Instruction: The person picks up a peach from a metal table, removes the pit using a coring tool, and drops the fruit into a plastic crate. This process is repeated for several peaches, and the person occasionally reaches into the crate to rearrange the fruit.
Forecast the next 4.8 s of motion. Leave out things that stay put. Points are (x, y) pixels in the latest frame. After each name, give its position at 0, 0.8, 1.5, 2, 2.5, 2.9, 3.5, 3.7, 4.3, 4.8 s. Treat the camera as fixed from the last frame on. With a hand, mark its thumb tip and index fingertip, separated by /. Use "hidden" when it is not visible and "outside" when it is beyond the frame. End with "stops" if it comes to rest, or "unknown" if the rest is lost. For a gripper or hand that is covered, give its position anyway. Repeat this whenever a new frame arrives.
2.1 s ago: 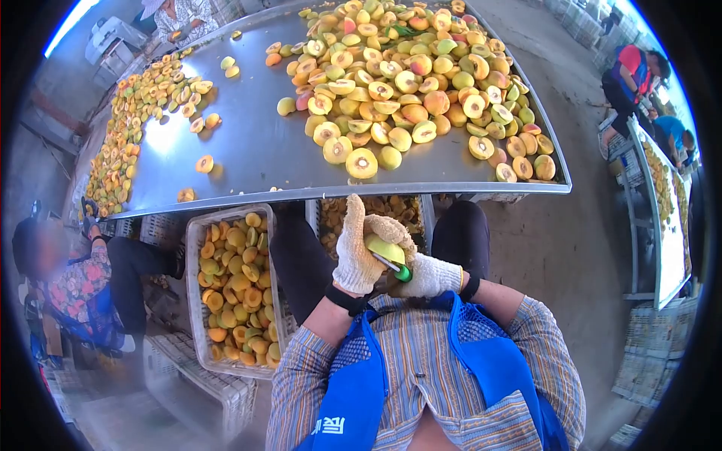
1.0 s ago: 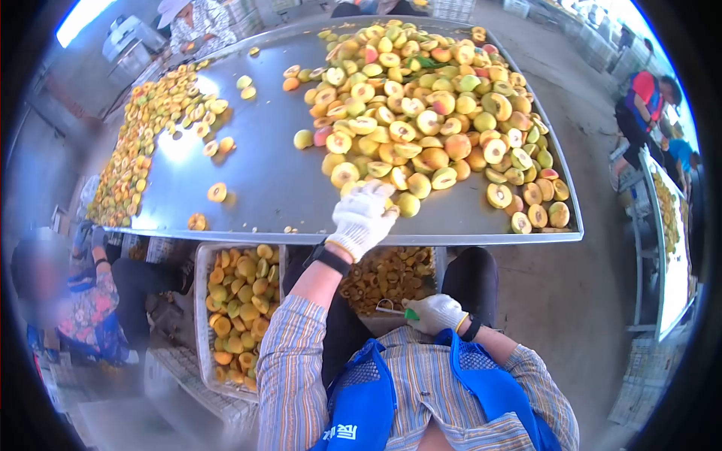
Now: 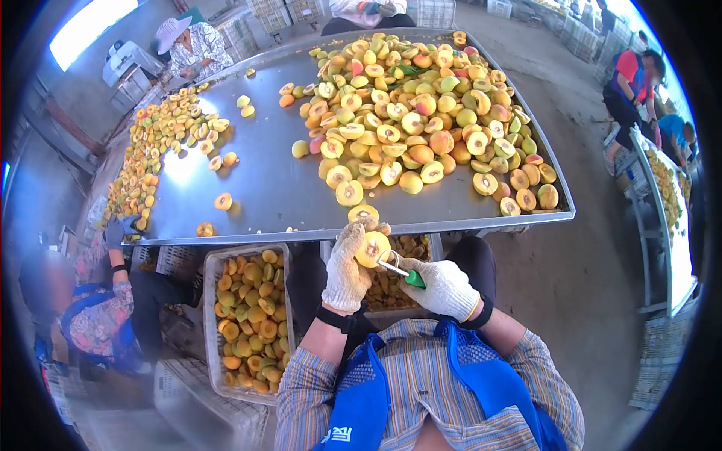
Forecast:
green-handled coring tool: (406, 275) (406, 287) (401, 291) (404, 302) (393, 284) (402, 289) (411, 283) (411, 266) (403, 273) (407, 275)
yellow peach half: (372, 249) (388, 270) (387, 267) (389, 285) (281, 268) hidden hidden hidden hidden hidden
yellow peach half: (363, 215) (363, 215) (363, 215) (363, 215) (363, 215) (363, 215) (368, 210) (351, 214) (376, 259) (359, 260)
left hand: (352, 227)/(371, 222) (365, 233)/(394, 250) (342, 238)/(394, 244) (355, 235)/(395, 286) (240, 261)/(270, 252) (213, 272)/(217, 266) (373, 215)/(357, 201) (350, 209)/(351, 197) (348, 246)/(367, 231) (337, 246)/(363, 239)
right hand: (406, 286)/(401, 261) (408, 299)/(406, 294) (389, 315)/(388, 305) (393, 322)/(381, 302) (387, 306)/(389, 300) (400, 303)/(410, 300) (412, 291)/(410, 274) (404, 278)/(403, 257) (398, 286)/(399, 262) (401, 286)/(404, 266)

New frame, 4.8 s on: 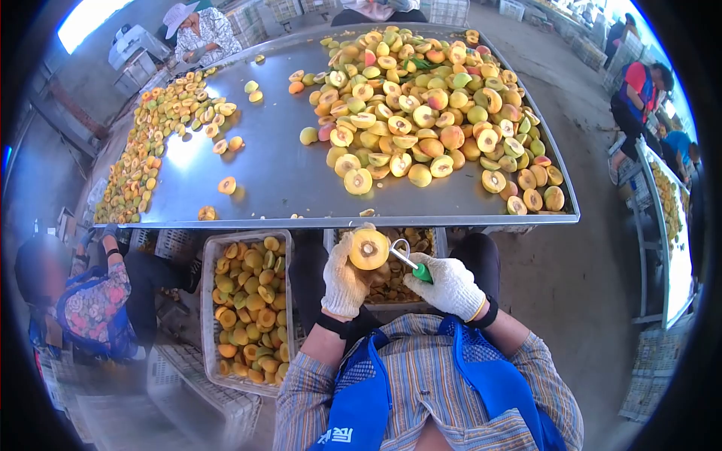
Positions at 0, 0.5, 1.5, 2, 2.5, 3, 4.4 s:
green-handled coring tool: (415, 267) (408, 271) (402, 284) (401, 289) (395, 293) (404, 284) (401, 292)
yellow peach half: (368, 249) (385, 254) (390, 263) (390, 266) (380, 255) (244, 286) hidden
left hand: (346, 234)/(372, 228) (357, 240)/(378, 229) (366, 233)/(397, 244) (363, 228)/(394, 248) (346, 221)/(373, 240) (215, 283)/(233, 274) (431, 197)/(432, 171)
right hand: (409, 278)/(412, 258) (406, 285)/(407, 262) (396, 292)/(400, 289) (387, 305)/(384, 292) (388, 320)/(380, 317) (404, 294)/(415, 290) (413, 296)/(410, 291)

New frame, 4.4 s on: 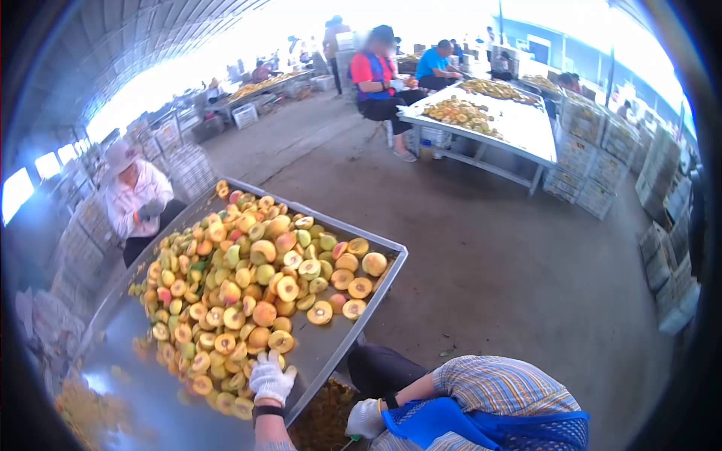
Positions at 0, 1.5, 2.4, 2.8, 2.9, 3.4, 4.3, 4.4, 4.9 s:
green-handled coring tool: (353, 439) (338, 428) (343, 439) (343, 435) (345, 439) (344, 436) (350, 430) (351, 429) (319, 424)
yellow peach half: (243, 408) (243, 408) (243, 408) (243, 408) (243, 408) (243, 408) (243, 408) (242, 404) (251, 430)
left hand: (294, 372)/(275, 355) (292, 446)/(290, 423) (279, 450)/(301, 433) (268, 443)/(304, 428) (269, 444)/(308, 431) (269, 449)/(312, 435) (234, 433)/(215, 427) (243, 409)/(225, 398) (248, 432)/(236, 425)
right hand: (363, 433)/(358, 431) (346, 438)/(333, 425) (346, 450)/(347, 444) (352, 445)/(357, 436) (350, 447)/(355, 439) outside/(348, 442) (356, 430)/(345, 422) (356, 426)/(346, 418) (326, 435)/(310, 423)

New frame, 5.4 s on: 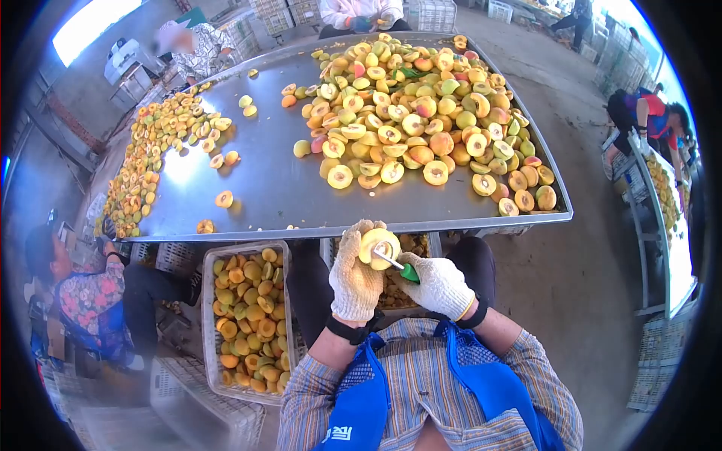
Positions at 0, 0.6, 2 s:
green-handled coring tool: (403, 268) (410, 282) (410, 288)
yellow peach half: (379, 248) (392, 267) (394, 272)
left hand: (346, 237)/(367, 225) (361, 245)/(388, 241) (357, 246)/(393, 248)
right hand: (397, 281)/(400, 260) (402, 293)/(409, 290) (406, 294)/(412, 296)

